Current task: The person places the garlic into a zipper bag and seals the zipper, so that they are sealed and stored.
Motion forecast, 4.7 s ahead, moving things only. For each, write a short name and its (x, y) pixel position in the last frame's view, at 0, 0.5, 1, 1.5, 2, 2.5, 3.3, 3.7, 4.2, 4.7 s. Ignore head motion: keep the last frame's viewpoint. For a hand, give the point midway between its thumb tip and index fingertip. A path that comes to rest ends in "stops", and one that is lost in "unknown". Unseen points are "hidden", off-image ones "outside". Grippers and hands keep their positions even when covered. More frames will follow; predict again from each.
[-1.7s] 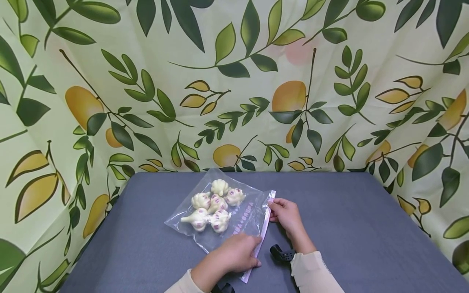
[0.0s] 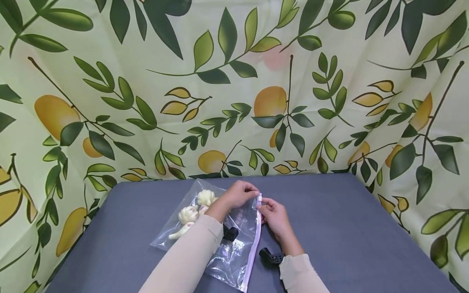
clear zipper bag of garlic: (213, 230) (214, 231) (215, 230) (213, 228) (214, 228) (214, 222) (211, 220) (214, 220) (220, 220) (219, 219)
left hand: (262, 195) (264, 196) (267, 196) (260, 187) (261, 185) (253, 179) (248, 174) (252, 174) (254, 174) (251, 171)
right hand: (259, 205) (263, 201) (264, 203) (259, 208) (260, 207) (258, 213) (259, 227) (263, 234) (270, 251) (273, 261)

